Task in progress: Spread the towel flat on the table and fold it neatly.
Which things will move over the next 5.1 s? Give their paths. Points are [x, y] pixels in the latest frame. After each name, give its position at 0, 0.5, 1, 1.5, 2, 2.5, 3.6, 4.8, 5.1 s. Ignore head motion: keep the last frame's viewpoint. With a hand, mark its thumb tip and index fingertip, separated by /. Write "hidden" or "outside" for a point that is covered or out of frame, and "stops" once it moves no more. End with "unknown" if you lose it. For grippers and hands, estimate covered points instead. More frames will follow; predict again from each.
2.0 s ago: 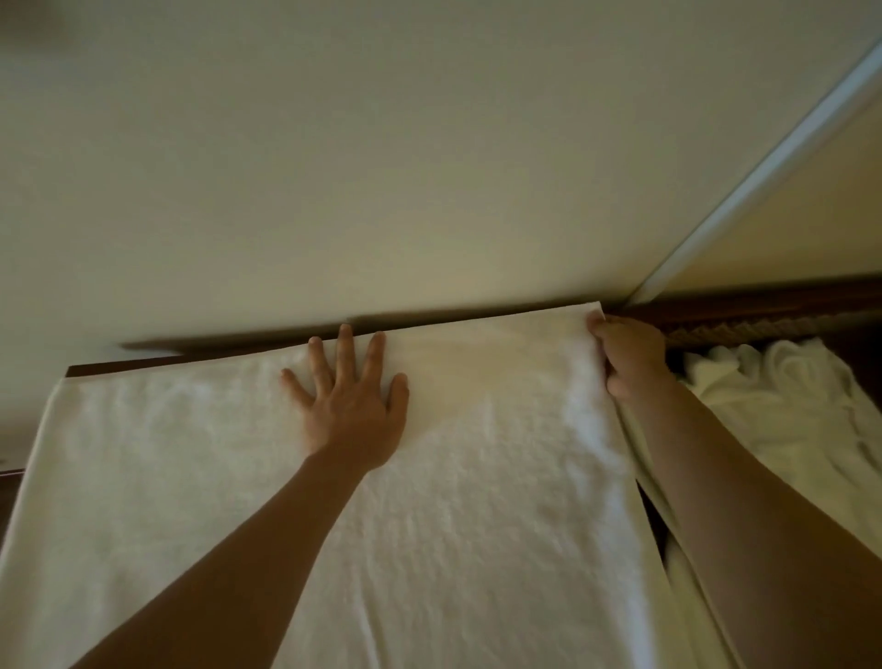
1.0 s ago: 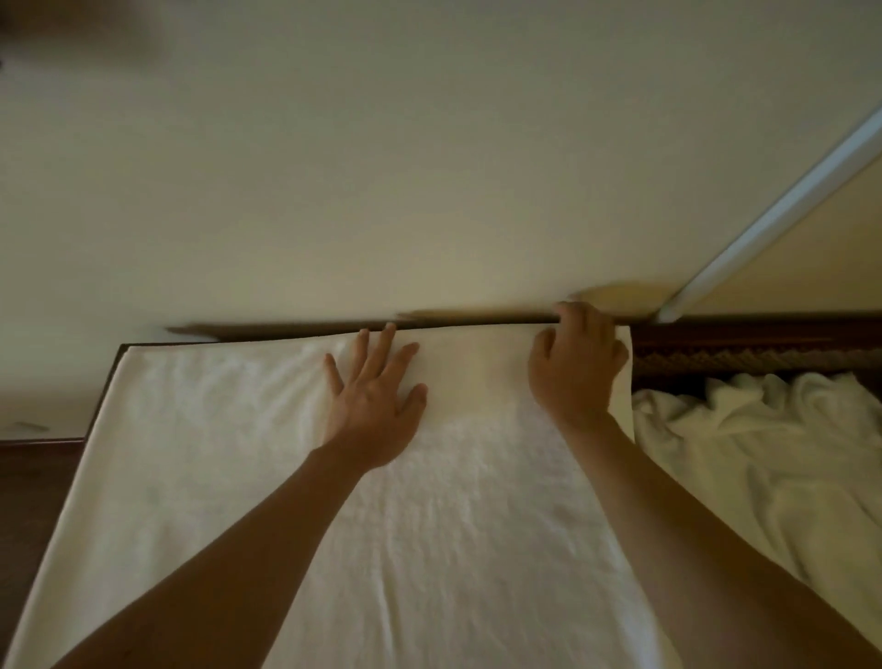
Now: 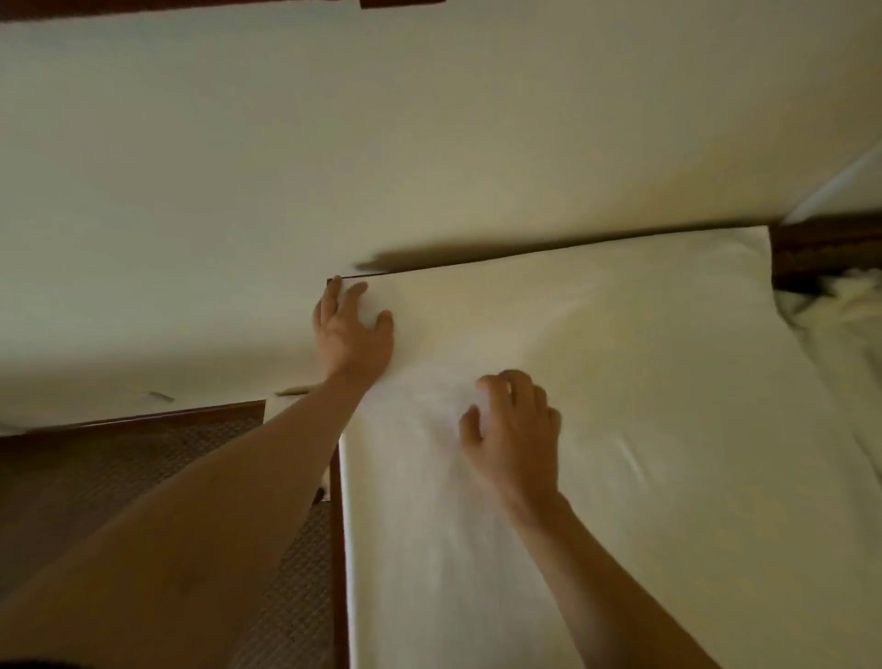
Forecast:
white towel with gold hotel lettering: [599, 483] [568, 506] [556, 537] [553, 609] [656, 488] [641, 440] [635, 426] [650, 442] [654, 452]
left hand: [385, 314]/[363, 287] [360, 351]/[328, 354] [294, 356]/[291, 351] [336, 290]/[333, 283] [726, 268]/[708, 263] [551, 274]/[536, 246] [512, 266]/[488, 272] [502, 327]/[491, 343] [514, 342]/[504, 369]
right hand: [474, 418]/[483, 395] [311, 504]/[362, 480] [317, 525]/[317, 535] [377, 456]/[380, 522] [784, 407]/[762, 445] [703, 279]/[712, 305] [719, 260]/[731, 269] [736, 322]/[747, 350] [749, 342]/[752, 360]

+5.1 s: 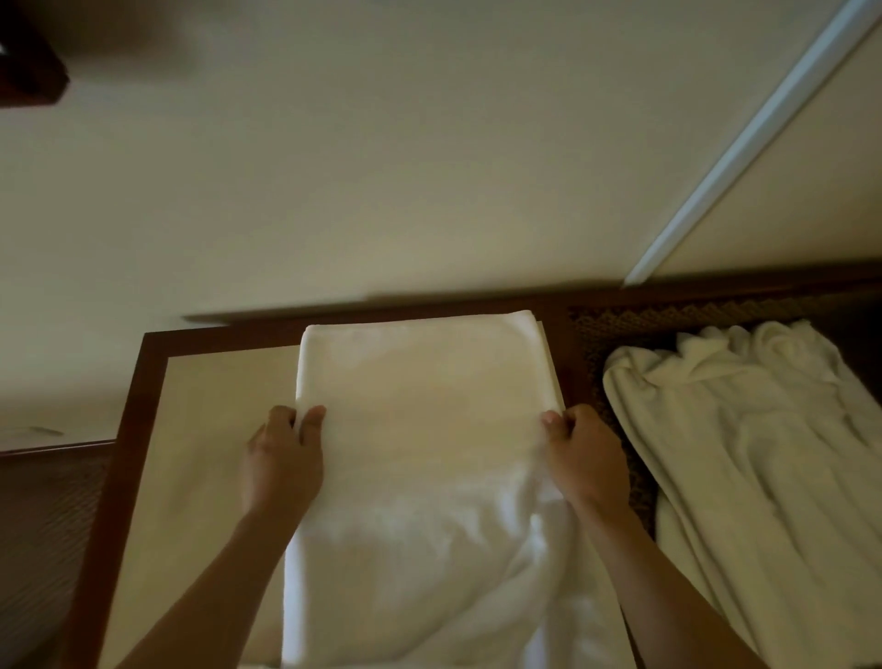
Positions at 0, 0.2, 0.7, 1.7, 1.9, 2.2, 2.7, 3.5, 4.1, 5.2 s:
white towel with gold hotel lettering: [438, 524] [441, 527] [442, 557] outside outside [470, 662] outside outside [469, 654] [466, 617]
left hand: [310, 405]/[302, 432] [302, 408]/[302, 432] [314, 440]/[302, 451] outside outside outside outside outside outside [309, 655]/outside
right hand: [553, 407]/[559, 424] [555, 406]/[562, 417] [555, 400]/[568, 408] outside outside outside outside outside outside [629, 630]/[632, 660]

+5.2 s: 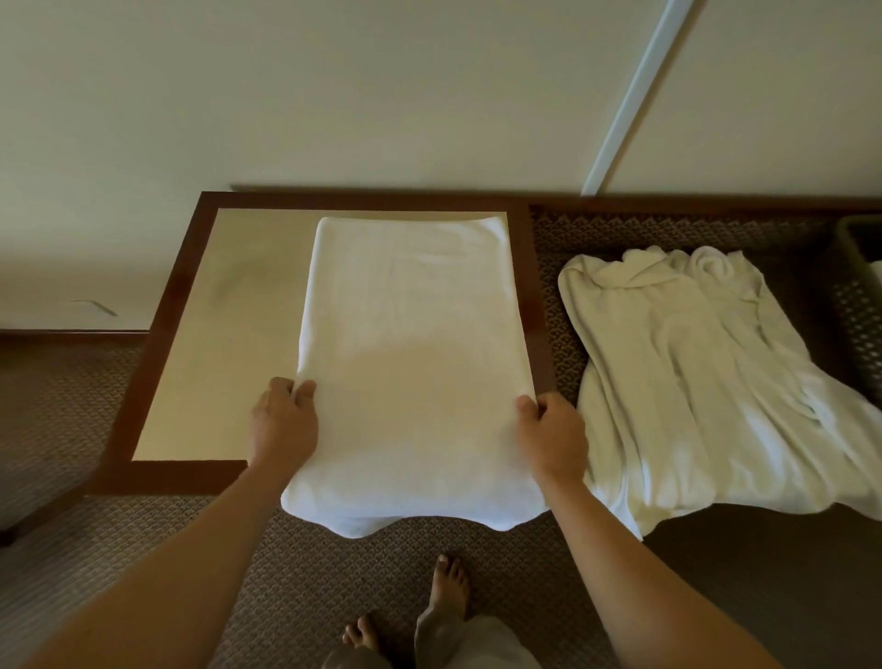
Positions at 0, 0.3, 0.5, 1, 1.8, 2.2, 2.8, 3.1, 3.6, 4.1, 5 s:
white towel with gold hotel lettering: [413, 372] [415, 370] [419, 370] [416, 367] [411, 367] [415, 343] [400, 304] [397, 315] [392, 334] [391, 350] [390, 367]
left hand: [302, 380]/[297, 396] [296, 359]/[303, 394] [303, 369]/[301, 391] [311, 338]/[298, 355] [323, 328]/[286, 311] [368, 271]/[345, 245] [353, 188]/[339, 197] [329, 165]/[328, 182] [376, 359]/[370, 328] [250, 513]/[255, 502] [264, 499]/[277, 505]
right hand: [528, 394]/[527, 414] [516, 369]/[523, 394] [530, 378]/[530, 400] [520, 349]/[522, 365] [494, 326]/[521, 301] [477, 265]/[494, 238] [449, 191]/[468, 195] [474, 180]/[483, 177] [457, 340]/[473, 308] [522, 484]/[529, 489] [512, 500]/[515, 505]

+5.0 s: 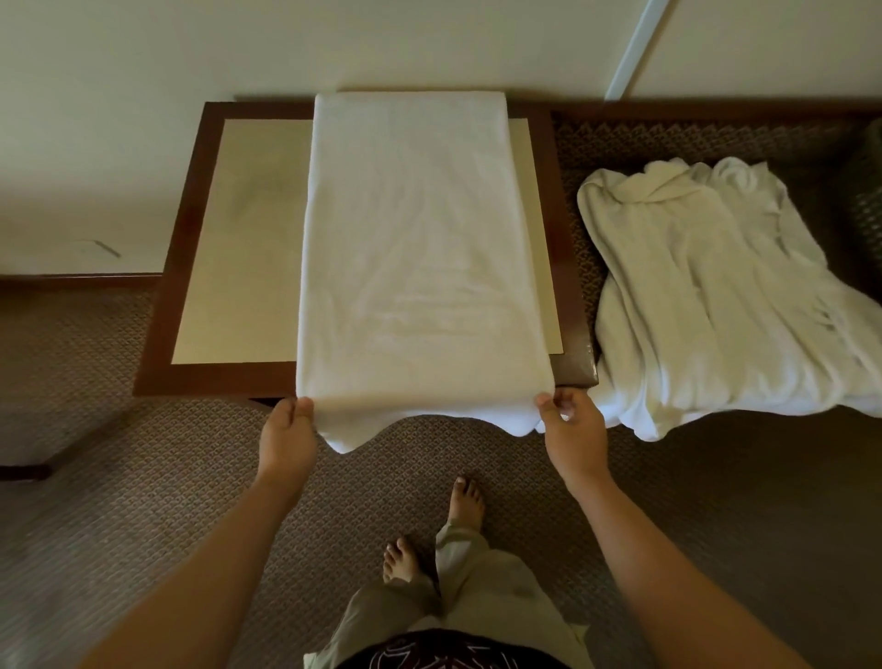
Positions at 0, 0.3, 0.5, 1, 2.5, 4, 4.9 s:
white towel with gold hotel lettering: [419, 269] [420, 274] [421, 300] [412, 327] [415, 222] [383, 284] [379, 270]
left hand: [303, 397]/[315, 404] [328, 414]/[333, 419] [313, 431]/[312, 427] [273, 475]/[295, 466] [308, 219]/[290, 227] [257, 385]/[264, 344] [276, 196]/[252, 186]
right hand: [540, 394]/[543, 400] [517, 409]/[518, 389] [523, 431]/[521, 419] [555, 470]/[532, 452] [505, 223]/[539, 217] [487, 401]/[478, 358] [488, 222]/[531, 212]

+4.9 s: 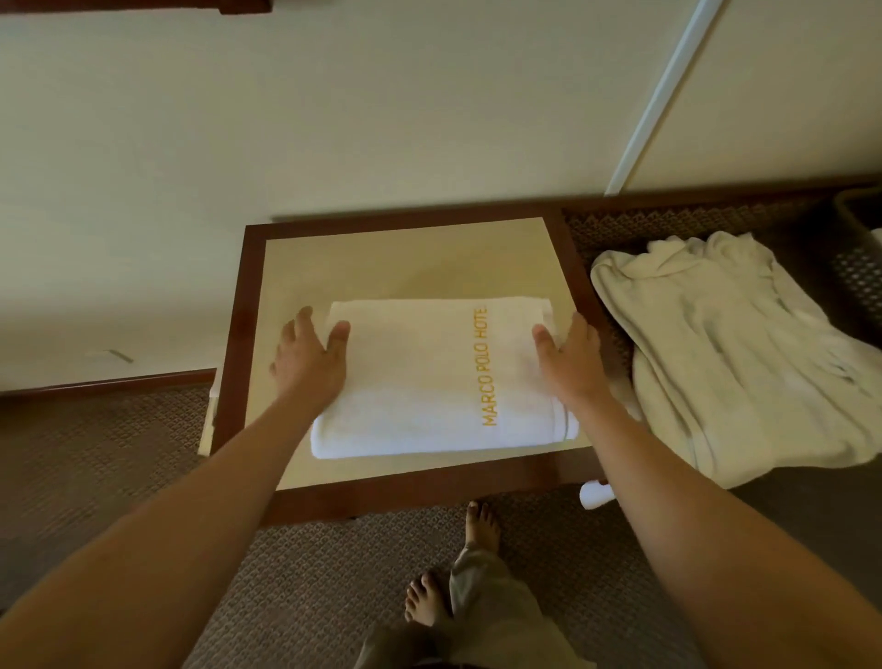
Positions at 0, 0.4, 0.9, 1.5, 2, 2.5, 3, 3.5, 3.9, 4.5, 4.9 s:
white towel with gold hotel lettering: [438, 377] [428, 395] [411, 400] [414, 404] [412, 401] [413, 407] [479, 448] [745, 502] outside outside outside
left hand: [341, 320]/[312, 310] [304, 440]/[327, 370] [372, 408]/[357, 431] [385, 401]/[337, 367] [320, 332]/[278, 315] [364, 422]/[339, 417] [452, 448]/[406, 421] [770, 502]/[714, 442] outside outside outside
right hand: [539, 324]/[572, 309] [491, 408]/[524, 428] [462, 394]/[500, 407] [475, 389]/[509, 358] [456, 317]/[484, 285] [446, 408]/[482, 406] [517, 466]/[527, 450] [849, 560]/[870, 546] outside outside outside

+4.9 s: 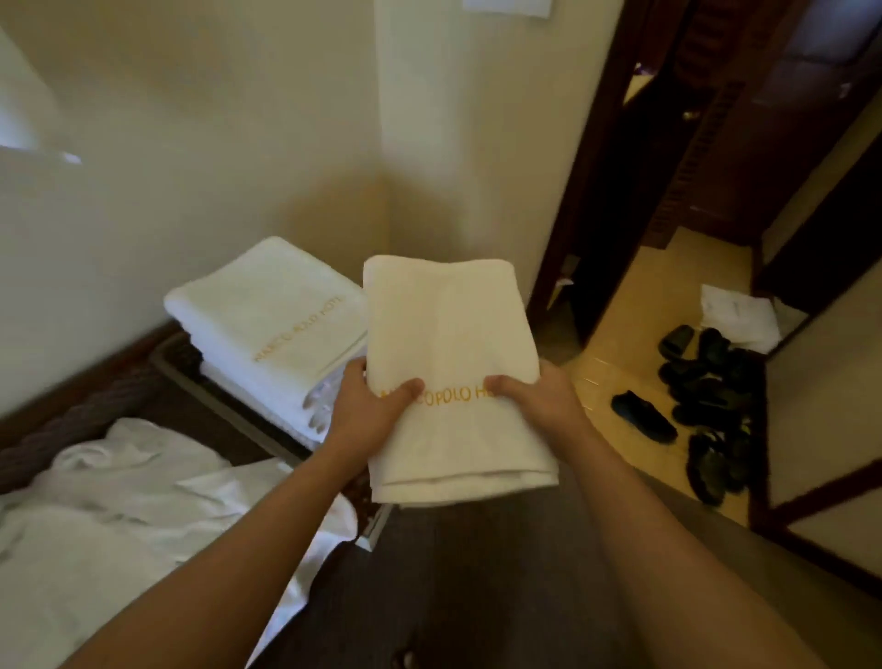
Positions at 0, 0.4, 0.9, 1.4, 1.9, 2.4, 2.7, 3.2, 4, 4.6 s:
white towel with gold hotel lettering: [452, 377] [283, 262] [287, 304] [275, 321] [287, 307] [305, 307] stops
crumpled white towel: [124, 538] [124, 538] [124, 538] [124, 538] [124, 538] [124, 538] [157, 601] [150, 601] [162, 660] outside
left hand: [420, 381]/[381, 360] [240, 251]/[197, 267] [273, 312]/[246, 328] [275, 341]/[248, 352] [245, 342]/[225, 348] [110, 490]/[108, 484] outside [25, 532]/outside outside unknown
right hand: [486, 384]/[500, 369] [318, 233]/[324, 229] [345, 278]/[343, 278] [344, 298]/[338, 296] [278, 296]/[252, 256] [148, 458]/[133, 438] [117, 469]/[114, 457] [44, 497]/[53, 499] outside unknown

